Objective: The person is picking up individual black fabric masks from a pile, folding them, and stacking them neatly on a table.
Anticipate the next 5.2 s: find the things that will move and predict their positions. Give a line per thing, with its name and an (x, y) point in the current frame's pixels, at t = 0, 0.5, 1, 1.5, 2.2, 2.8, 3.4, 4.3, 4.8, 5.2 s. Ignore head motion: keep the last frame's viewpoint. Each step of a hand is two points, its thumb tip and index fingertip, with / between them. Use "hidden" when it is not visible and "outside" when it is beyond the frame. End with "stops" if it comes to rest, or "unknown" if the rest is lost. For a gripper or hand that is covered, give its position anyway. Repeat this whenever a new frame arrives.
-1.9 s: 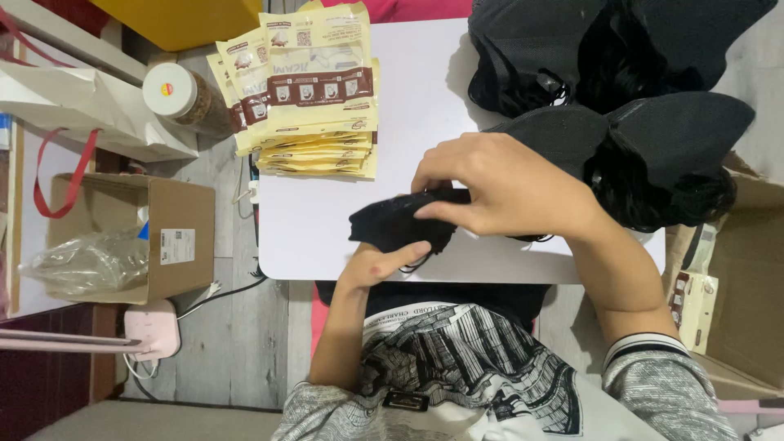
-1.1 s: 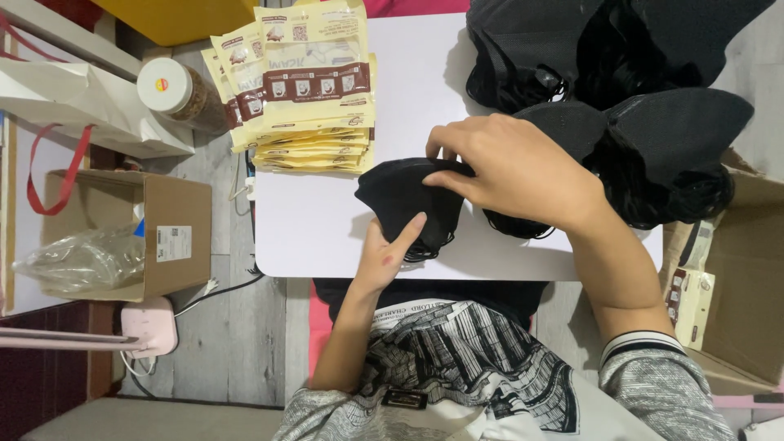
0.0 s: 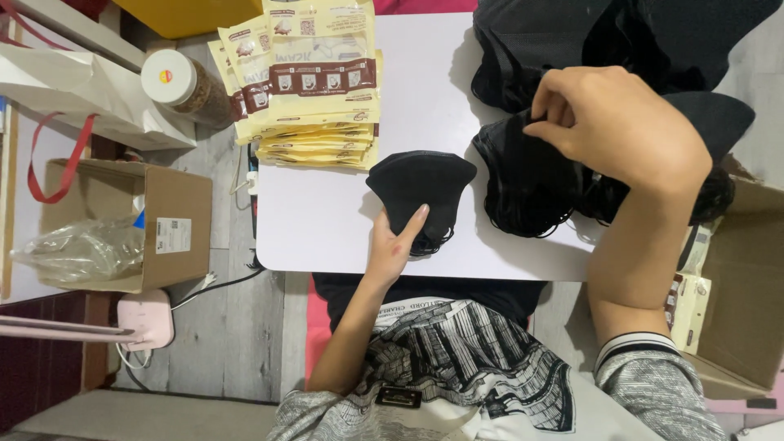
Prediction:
black fabric mask: (534, 162) (538, 160) (541, 159) (543, 157) (542, 158) (543, 157) (545, 158) (559, 141) (563, 141) (556, 146)
right hand: (533, 132)/(544, 122) (546, 132)/(553, 114) (549, 133)/(554, 106) (555, 132)/(555, 102) (558, 129)/(559, 102) (558, 130)/(571, 117) (571, 134)/(582, 122) (567, 100)/(572, 84) (570, 100)/(578, 83) (562, 109)/(568, 96)

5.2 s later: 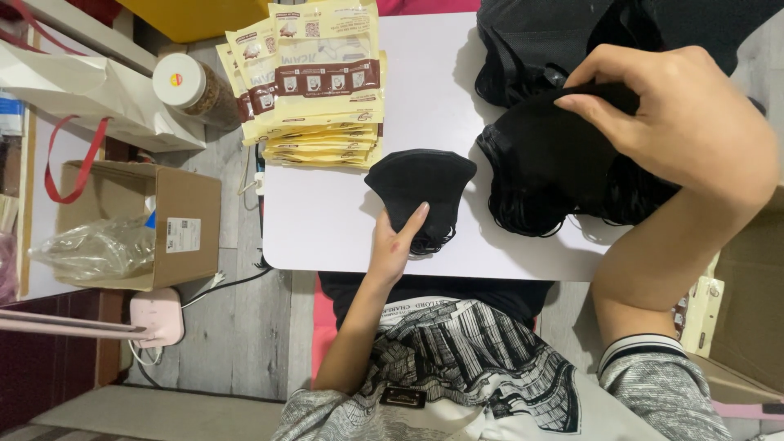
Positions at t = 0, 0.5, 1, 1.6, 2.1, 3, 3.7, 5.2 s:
black fabric mask: (560, 142) (557, 138) (553, 138) (543, 140) (529, 154) (505, 164) (451, 237) (419, 199)
left hand: (424, 207)/(423, 192) (425, 207)/(423, 193) (426, 208)/(423, 193) (426, 208)/(425, 194) (426, 207)/(425, 191) (426, 206)/(425, 193) (427, 206)/(423, 197) (422, 226)/(410, 205)
right hand: (567, 105)/(572, 92) (567, 93)/(579, 87) (567, 89)/(584, 89) (555, 90)/(557, 91) (536, 114)/(536, 111) (530, 131)/(524, 124) (462, 223)/(470, 225) (450, 184)/(461, 180)

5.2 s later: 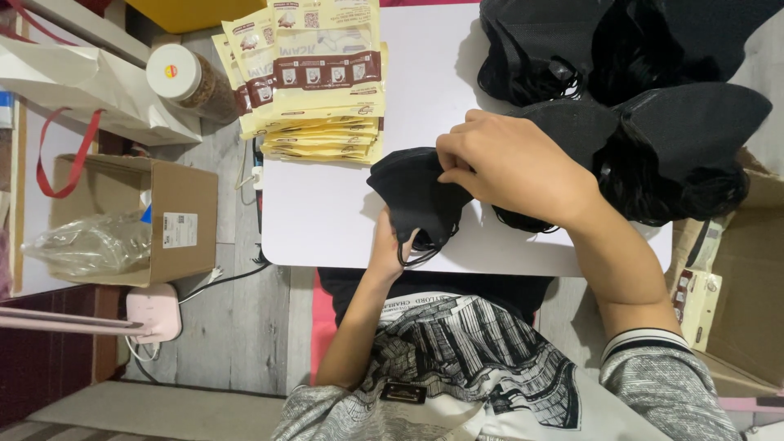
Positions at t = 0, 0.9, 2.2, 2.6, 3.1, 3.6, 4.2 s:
left hand: (421, 223)/(409, 202) (426, 222)/(404, 199) (425, 211)/(429, 197) stops
right hand: (450, 181)/(461, 177) (437, 165)/(446, 154) (449, 169)/(449, 158) (449, 165)/(449, 156) (449, 165)/(451, 154) (448, 165)/(450, 154) (449, 172)/(453, 155)

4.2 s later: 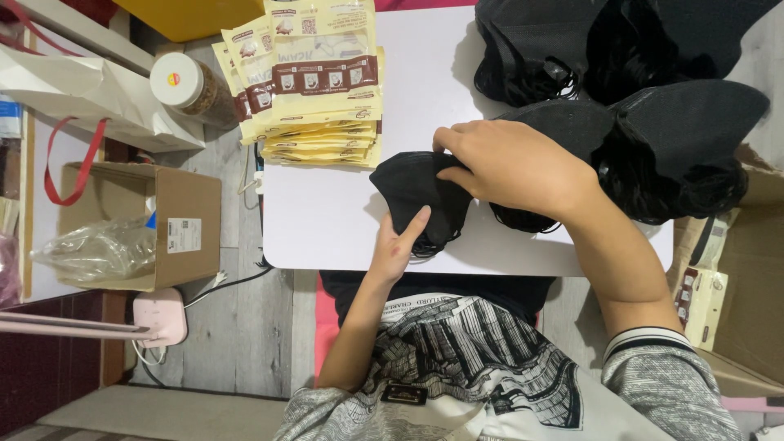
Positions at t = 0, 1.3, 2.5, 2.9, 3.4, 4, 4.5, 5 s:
black fabric mask: (561, 129) (561, 129) (544, 152) stops
right hand: (447, 174)/(451, 156) (453, 183)/(449, 156) (551, 125)/(557, 95) (553, 126)/(560, 96) (557, 128)/(560, 101) (557, 127)/(560, 96) (563, 127)/(570, 97) (565, 126)/(565, 101)

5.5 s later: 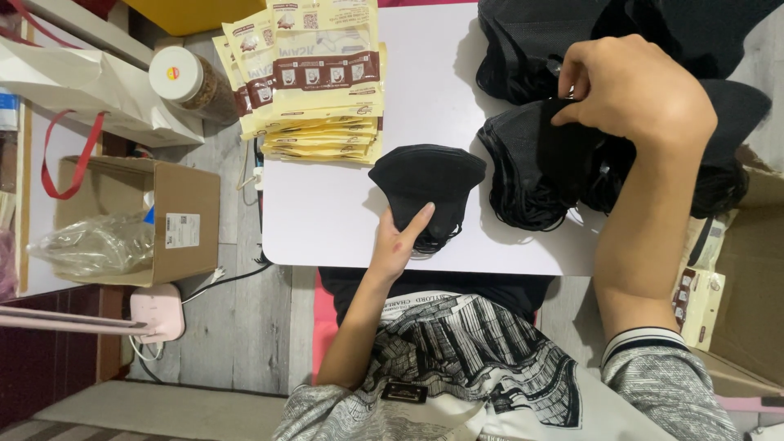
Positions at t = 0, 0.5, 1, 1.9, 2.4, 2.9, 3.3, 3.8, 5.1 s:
black fabric mask: (548, 148) (547, 147) (547, 144) (550, 144) (558, 138) (563, 134) (565, 131) (568, 133) (595, 109)
right hand: (562, 120)/(572, 100) (560, 114)/(576, 105) (570, 113)/(582, 105) (568, 109)/(586, 104) (572, 97)/(586, 91) (568, 88)/(582, 83) (575, 78)/(578, 75) (573, 84)/(576, 78) (622, 31)/(616, 34)

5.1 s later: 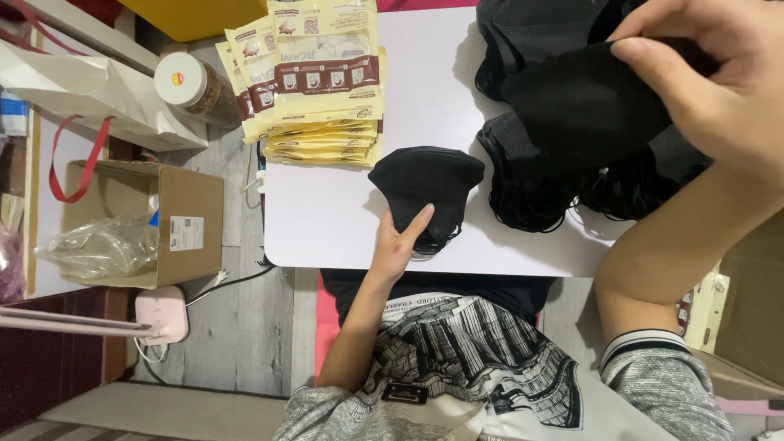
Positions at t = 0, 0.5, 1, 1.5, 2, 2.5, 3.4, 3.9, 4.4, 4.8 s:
stack of black masks: (425, 192) (425, 193) (423, 193) (426, 190) (427, 190) (423, 188) (418, 185) (417, 185) (414, 187) (412, 179)
black fabric mask: (594, 110) (617, 69) (528, 177) (487, 231) (480, 237) (460, 233) (449, 226) (446, 232) (439, 240) (430, 222)
right hand: (620, 33)/(615, 36) outside (544, 134)/(539, 129) (518, 208)/(497, 204) (499, 216)/(488, 212) (475, 220)/(477, 213) (462, 212)/(461, 207) (455, 218)/(460, 214) (451, 223)/(465, 214) (446, 204)/(466, 194)

